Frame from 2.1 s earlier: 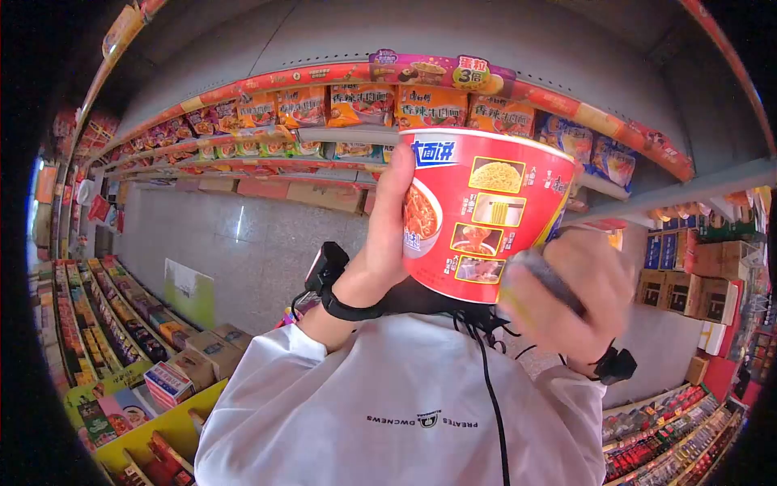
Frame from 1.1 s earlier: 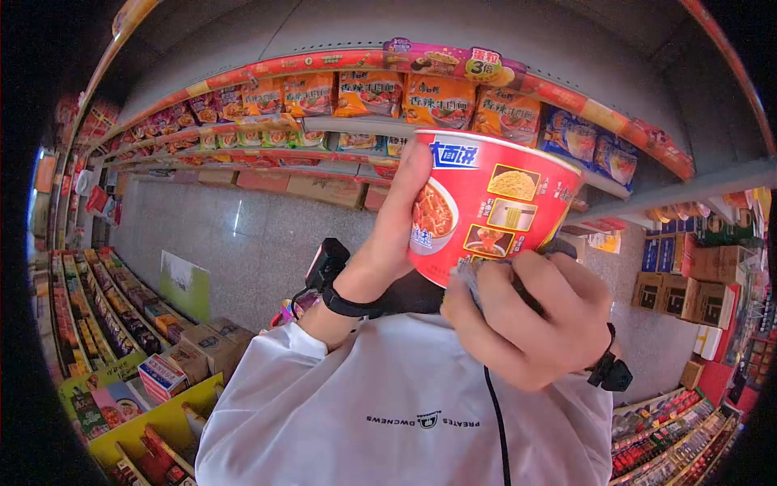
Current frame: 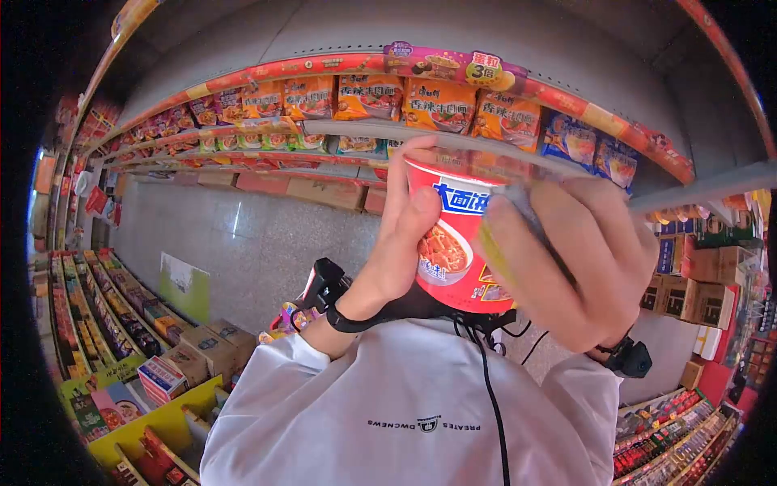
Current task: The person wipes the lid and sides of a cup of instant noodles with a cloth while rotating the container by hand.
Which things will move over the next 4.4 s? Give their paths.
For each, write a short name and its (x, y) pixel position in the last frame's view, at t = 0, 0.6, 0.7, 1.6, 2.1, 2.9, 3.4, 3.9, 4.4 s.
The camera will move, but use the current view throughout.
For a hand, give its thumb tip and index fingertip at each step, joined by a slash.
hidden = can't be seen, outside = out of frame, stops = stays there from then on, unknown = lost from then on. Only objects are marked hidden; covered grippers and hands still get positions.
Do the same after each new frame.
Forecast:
red instant noodle cup: (467, 231) (466, 223) (469, 220) (484, 226) (485, 230) (460, 231) (475, 240) (481, 250) (476, 253)
gray and yellow cloth: (516, 225) (506, 214) (513, 216) (570, 235) (583, 246) (502, 210) (547, 241) (591, 272) (587, 275)
left hand: (428, 183)/(437, 142) (454, 189)/(438, 130) (456, 185)/(440, 129) (402, 155)/(438, 127) (383, 145)/(457, 136) (448, 192)/(436, 138) (437, 191)/(441, 145) (372, 167)/(451, 145) (370, 156)/(466, 152)
right hand: (507, 236)/(510, 208) (515, 225)/(509, 194) (517, 230)/(515, 196) (548, 232)/(576, 196) (556, 242)/(590, 202) (520, 246)/(507, 204) (538, 254)/(543, 212) (565, 257)/(594, 231) (558, 265)/(590, 233)

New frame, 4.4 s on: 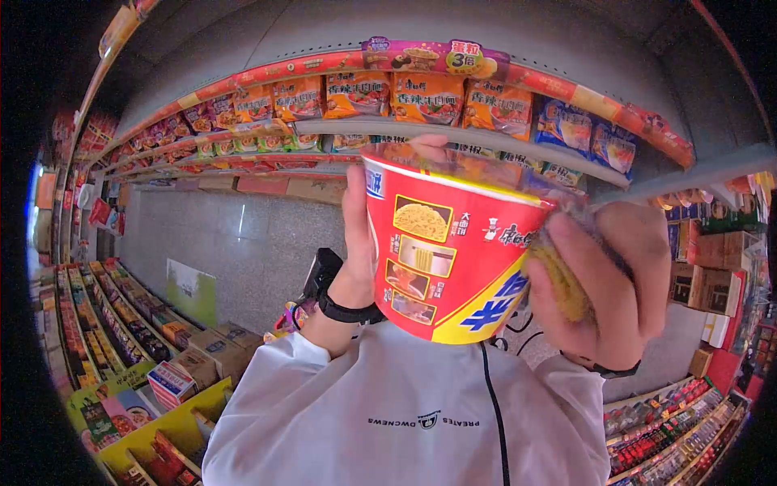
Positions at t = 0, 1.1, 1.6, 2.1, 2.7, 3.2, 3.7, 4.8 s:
red instant noodle cup: (454, 245) (456, 225) (466, 206) (459, 200) (459, 222) (462, 203) (467, 213) (465, 244)
gray and yellow cloth: (565, 267) (537, 217) (478, 270) (514, 264) (549, 218) (482, 260) (533, 294) (549, 238)
left hand: (339, 154)/(441, 142) (355, 155)/(436, 148) (361, 148)/(443, 144) (355, 142)/(434, 134) (366, 147)/(441, 141) (365, 139)/(433, 130) (368, 143)/(447, 142) (380, 170)/(432, 150)
right hand: (533, 256)/(563, 220) (503, 234)/(519, 190) (454, 283)/(442, 277) (483, 290)/(471, 294) (528, 219)/(543, 176) (476, 275)/(466, 245) (502, 301)/(497, 306) (514, 258)/(533, 222)

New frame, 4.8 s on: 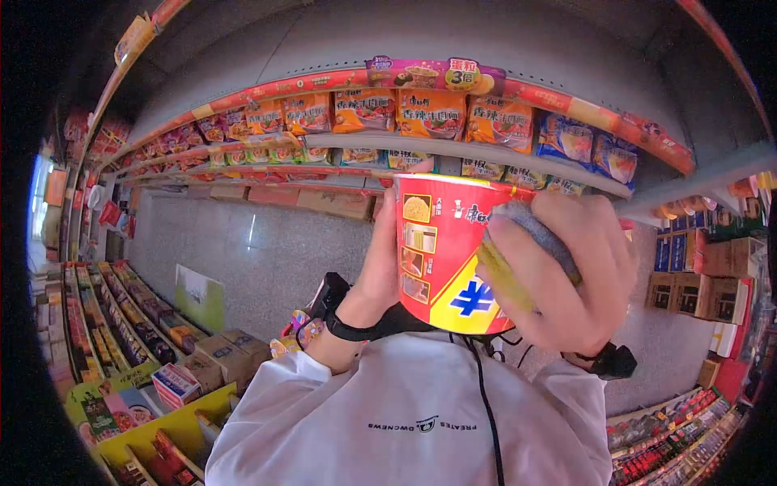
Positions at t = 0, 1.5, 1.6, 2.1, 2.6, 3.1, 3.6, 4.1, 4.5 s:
red instant noodle cup: (459, 253) (582, 306) (587, 311) (578, 326) (588, 323) (581, 319) (584, 316) (581, 297) (580, 313)
gray and yellow cloth: (528, 243) (661, 308) (659, 311) (636, 302) (667, 325) (673, 335) (648, 328) (617, 352) (653, 327)
left hand: (379, 183)/(429, 164) (531, 245)/(571, 221) (546, 263)/(573, 221) (580, 311)/(561, 238) (543, 278)/(569, 240) (535, 250)/(580, 228) (543, 268)/(571, 227) (522, 241)/(577, 233) (528, 256)/(578, 240)
right hand: (498, 264)/(508, 227) (650, 329)/(666, 304) (652, 331)/(667, 307) (627, 336)/(628, 316) (647, 327)/(671, 316) (650, 338)/(677, 318) (629, 331)/(653, 324) (596, 365)/(598, 375) (631, 334)/(652, 322)

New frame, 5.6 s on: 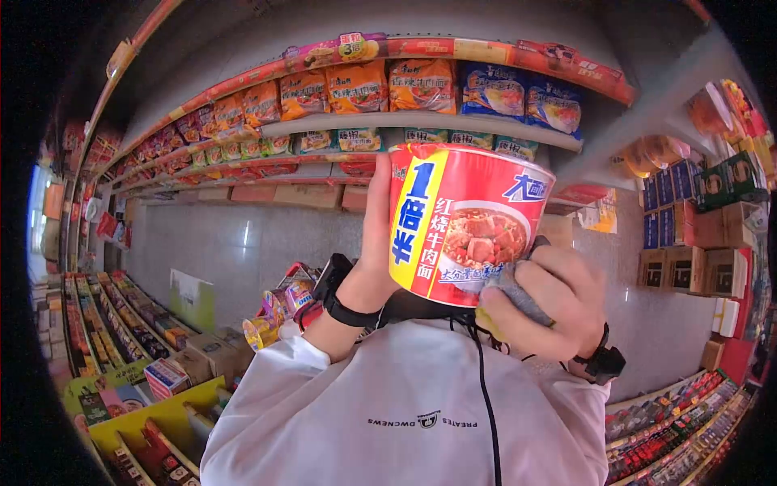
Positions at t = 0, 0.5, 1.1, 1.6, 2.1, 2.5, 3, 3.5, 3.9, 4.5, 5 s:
red instant noodle cup: (465, 222) (446, 237) (443, 227) (450, 237) (452, 211) (434, 205) (441, 230) (427, 211) (424, 193) (417, 195) (421, 212)
gray and yellow cloth: (516, 295) (510, 232) (489, 283) (486, 226) (433, 244) (488, 248) (490, 214) (472, 237) (493, 196) (469, 179) (453, 253)
left hand: (373, 152)/(458, 157) (360, 166)/(440, 162) (350, 166)/(427, 162) (380, 175)/(429, 165) (375, 171)/(402, 160) (333, 162)/(412, 146) (362, 172)/(435, 167) (332, 160)/(402, 148) (335, 148)/(391, 139) (344, 154)/(393, 135) (329, 159)/(410, 152)
right hand: (489, 306)/(487, 300) (503, 252)/(486, 215) (475, 299)/(460, 285) (486, 246)/(472, 208) (438, 288)/(429, 270) (476, 267)/(466, 242) (476, 234)/(463, 198) (464, 258)/(450, 230) (473, 224)/(476, 183) (463, 213)/(452, 170) (455, 290)/(429, 266)

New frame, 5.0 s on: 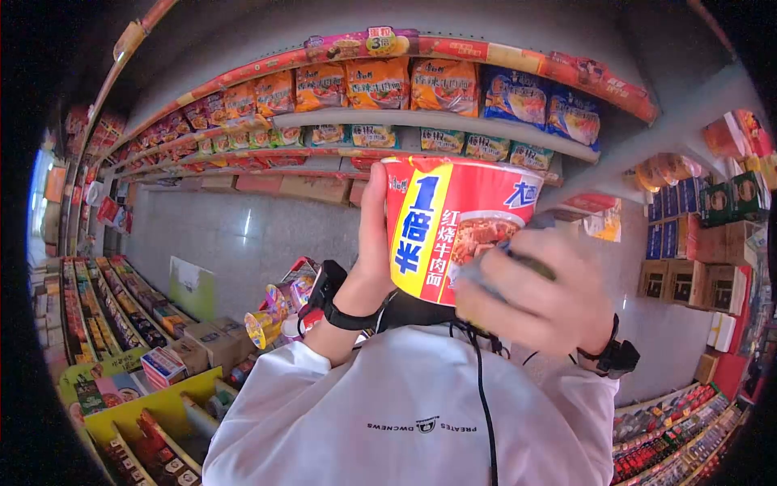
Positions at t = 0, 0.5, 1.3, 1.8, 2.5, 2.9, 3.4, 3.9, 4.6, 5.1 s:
red instant noodle cup: (458, 225) (436, 236) (459, 231) (475, 230) (487, 244) (456, 230) (484, 240) (467, 250) (499, 247) (496, 253)
gray and yellow cloth: (498, 273) (478, 239) (481, 252) (516, 279) (658, 239) (552, 265) (651, 298) (546, 239) (650, 300) (661, 288)
left hand: (364, 162)/(447, 161) (367, 179)/(443, 172) (377, 172)/(464, 170) (385, 173)/(463, 168) (402, 167)/(484, 172) (371, 166)/(461, 158) (386, 173)/(465, 167) (401, 174)/(479, 170) (419, 175)/(497, 179) (425, 176)/(496, 181)
right hand: (496, 309)/(476, 287) (497, 280)/(477, 252) (496, 308)/(469, 277) (491, 313)/(479, 302) (728, 340)/(769, 269) (491, 369)/(534, 340) (632, 377)/(689, 242) (474, 384)/(587, 245) (589, 302)/(696, 318) (631, 271)/(707, 324)

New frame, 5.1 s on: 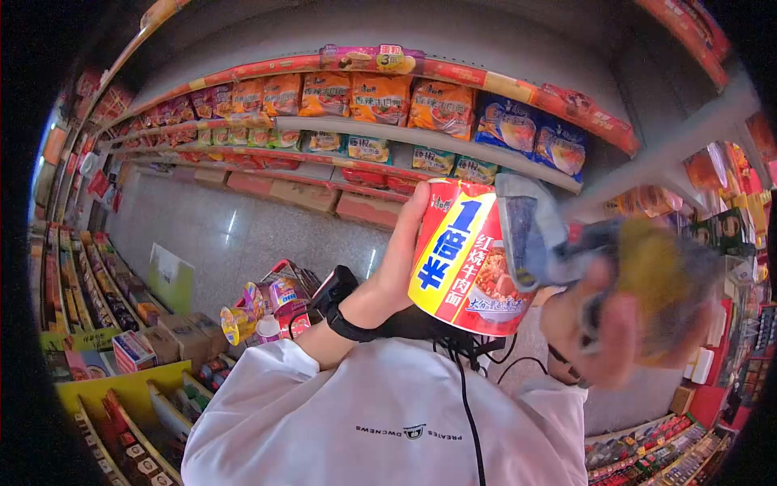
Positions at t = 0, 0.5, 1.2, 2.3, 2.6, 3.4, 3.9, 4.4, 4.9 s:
red instant noodle cup: (474, 255) (466, 241) (462, 248) (467, 244) (471, 247) (466, 243) (479, 236) (481, 243) (475, 244)
gray and yellow cloth: (619, 267) (542, 276) (522, 267) (527, 292) (515, 289) (523, 282) (548, 314) (539, 317) (530, 289)
left hand: (416, 179)/(479, 192) (402, 167)/(469, 180) (408, 180)/(437, 170) (387, 172)/(440, 174) (403, 183)/(439, 177) (409, 168)/(463, 177) (407, 162)/(471, 175) (415, 168)/(476, 182) (416, 169)/(474, 181)
right hand: (593, 258)/(665, 292) (527, 319)/(557, 263) (503, 295)/(495, 278) (516, 311)/(521, 287) (505, 309)/(511, 280) (491, 379)/(511, 316) (564, 341)/(597, 243) (548, 302)/(556, 268) (516, 302)/(524, 269)

